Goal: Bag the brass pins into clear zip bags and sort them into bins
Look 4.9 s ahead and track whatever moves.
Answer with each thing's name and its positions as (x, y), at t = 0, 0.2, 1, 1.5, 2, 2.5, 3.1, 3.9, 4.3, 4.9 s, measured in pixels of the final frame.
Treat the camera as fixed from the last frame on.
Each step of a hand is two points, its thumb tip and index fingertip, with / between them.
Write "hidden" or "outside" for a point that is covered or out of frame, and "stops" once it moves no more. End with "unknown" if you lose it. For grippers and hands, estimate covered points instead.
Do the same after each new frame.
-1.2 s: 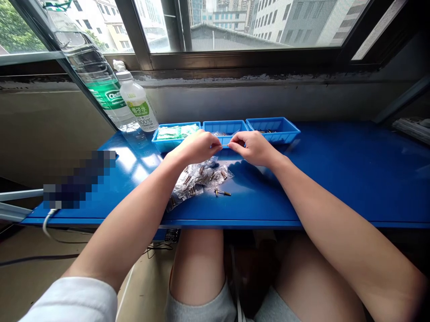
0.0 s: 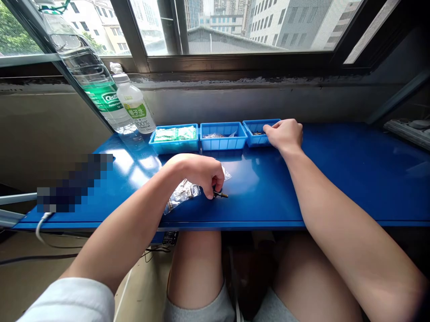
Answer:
brass pin: (221, 194) (226, 194) (223, 152) (226, 136) (226, 140) (226, 136) (258, 133) hidden hidden hidden
brass pin: hidden hidden hidden hidden hidden hidden hidden hidden (215, 163) (223, 148)
left hand: (210, 198)/(217, 194) (216, 195)/(218, 194) (220, 156)/(219, 156) (223, 154)/(220, 152) (223, 137)/(218, 145) (222, 141)/(221, 143) (218, 148)/(218, 150) (212, 161)/(213, 164) (213, 160)/(212, 163) (218, 147)/(220, 144)
right hand: (266, 128)/(268, 131) (260, 126)/(263, 131) (224, 150)/(226, 155) (231, 135)/(234, 146) (227, 145)/(224, 146) (232, 137)/(231, 138) (264, 130)/(264, 130) (236, 140)/(236, 143) (227, 153)/(227, 155) (225, 151)/(225, 154)

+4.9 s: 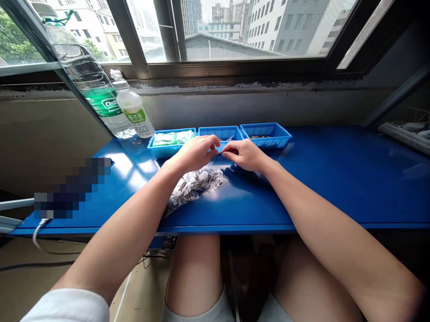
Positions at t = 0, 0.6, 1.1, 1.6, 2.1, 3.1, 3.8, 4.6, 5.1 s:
brass pin: (220, 152) (226, 145) (237, 126) (260, 131) hidden hidden hidden hidden hidden
small clear zip bag with pin: hidden hidden hidden hidden (207, 165) (222, 147) (221, 145) (217, 125) (215, 139)
left hand: (215, 150)/(218, 148) (216, 148)/(220, 145) (212, 147)/(218, 141) (204, 156)/(210, 157) (202, 166)/(211, 158) (223, 152)/(221, 154) (219, 145)/(220, 144) (210, 130)/(215, 126) (213, 143)/(213, 135)
right hand: (223, 155)/(223, 158) (223, 150)/(229, 160) (241, 131)/(242, 138) (262, 127)/(264, 130) (258, 130)/(258, 133) (219, 157)/(218, 157) (222, 148)/(224, 149) (225, 145)/(226, 129) (225, 146)/(224, 137)

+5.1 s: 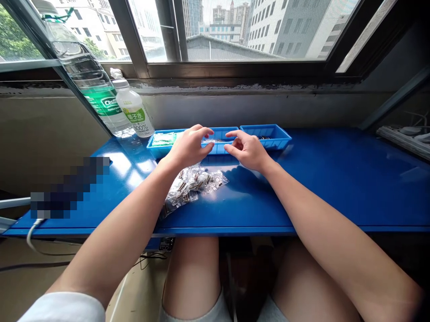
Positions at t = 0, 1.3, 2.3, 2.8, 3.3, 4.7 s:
small clear zip bag with pin: hidden (211, 174) (216, 170) (222, 154) (218, 145) (219, 152)
left hand: (212, 144)/(213, 136) (207, 172)/(193, 170) (217, 161)/(212, 160) (219, 152)/(216, 156) (212, 142)/(218, 137) (212, 151)/(216, 151)
right hand: (225, 147)/(224, 138) (212, 177)/(209, 174) (217, 179)/(221, 170) (218, 160)/(222, 155) (223, 146)/(223, 148) (231, 145)/(225, 142)

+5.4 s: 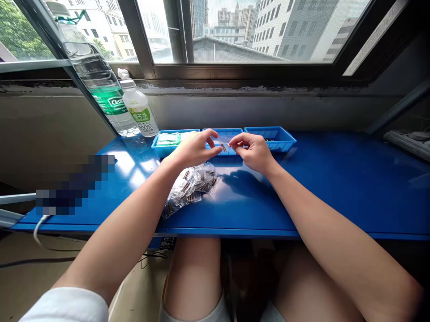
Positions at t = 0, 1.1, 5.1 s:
small clear zip bag with pin: (224, 145) (215, 133) hidden
left hand: (222, 148)/(219, 140) (213, 142)/(218, 129) (192, 251)/(190, 258)
right hand: (232, 145)/(229, 146) (215, 174)/(211, 161) (210, 177)/(214, 165)

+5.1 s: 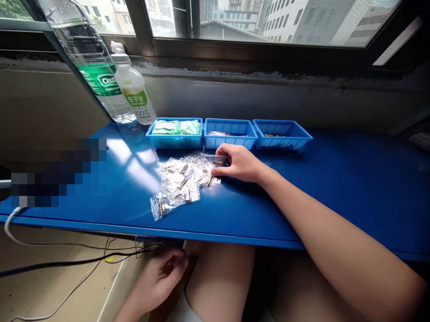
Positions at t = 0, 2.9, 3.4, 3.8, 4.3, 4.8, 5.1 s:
small clear zip bag with pin: (218, 162) (219, 158) (219, 157) (220, 156) (218, 141) (226, 136) (240, 117)
right hand: (211, 173)/(217, 160) (211, 171)/(218, 163) (211, 171)/(218, 163) (216, 165)/(222, 163) (215, 154)/(225, 147) (227, 141)/(230, 138) (237, 137)/(236, 120)

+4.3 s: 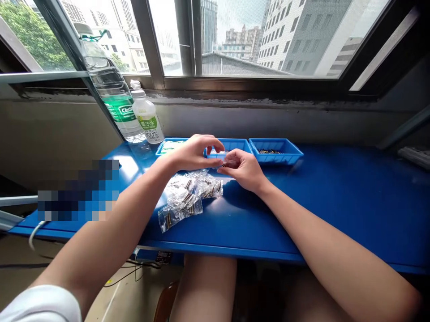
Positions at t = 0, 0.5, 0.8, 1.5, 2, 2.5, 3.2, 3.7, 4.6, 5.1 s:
small clear zip bag with pin: (219, 159) (226, 155) (237, 138) (238, 146) (229, 151) hidden hidden hidden hidden hidden
small clear zip bag with pin: hidden hidden hidden hidden (207, 178) (207, 179) (220, 170) (225, 157) (225, 154) (224, 153)
left hand: (223, 161)/(223, 155) (225, 156)/(224, 145) (211, 158)/(210, 153) (208, 184)/(207, 175) (204, 182)/(203, 180) (205, 182)/(211, 181) (223, 169)/(220, 170) (225, 161)/(223, 162) (221, 160)/(224, 156) (217, 157)/(218, 152)
right hand: (217, 170)/(226, 164) (227, 159)/(230, 156) (236, 155)/(234, 140) (236, 160)/(235, 145) (235, 160)/(237, 144) (216, 176)/(213, 166) (219, 175)/(219, 173) (225, 163)/(225, 165) (228, 159)/(228, 155) (230, 160)/(228, 156)

